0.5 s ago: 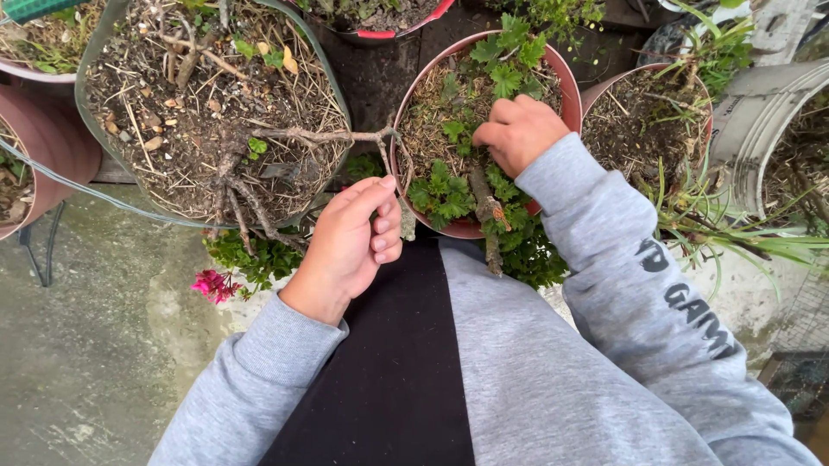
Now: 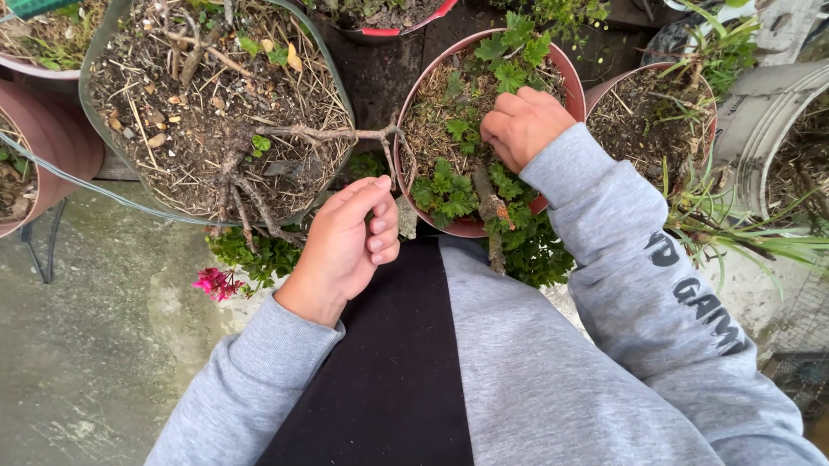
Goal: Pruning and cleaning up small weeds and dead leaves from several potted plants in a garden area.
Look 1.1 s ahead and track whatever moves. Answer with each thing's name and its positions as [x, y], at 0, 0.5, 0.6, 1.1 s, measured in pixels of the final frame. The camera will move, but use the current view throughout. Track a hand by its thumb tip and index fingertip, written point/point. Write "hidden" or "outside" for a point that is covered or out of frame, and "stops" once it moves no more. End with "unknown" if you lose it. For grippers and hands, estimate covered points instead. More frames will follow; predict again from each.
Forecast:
right hand: [495, 142]/[492, 137] [491, 144]/[484, 131] [488, 142]/[483, 129] [506, 121]/[510, 119]

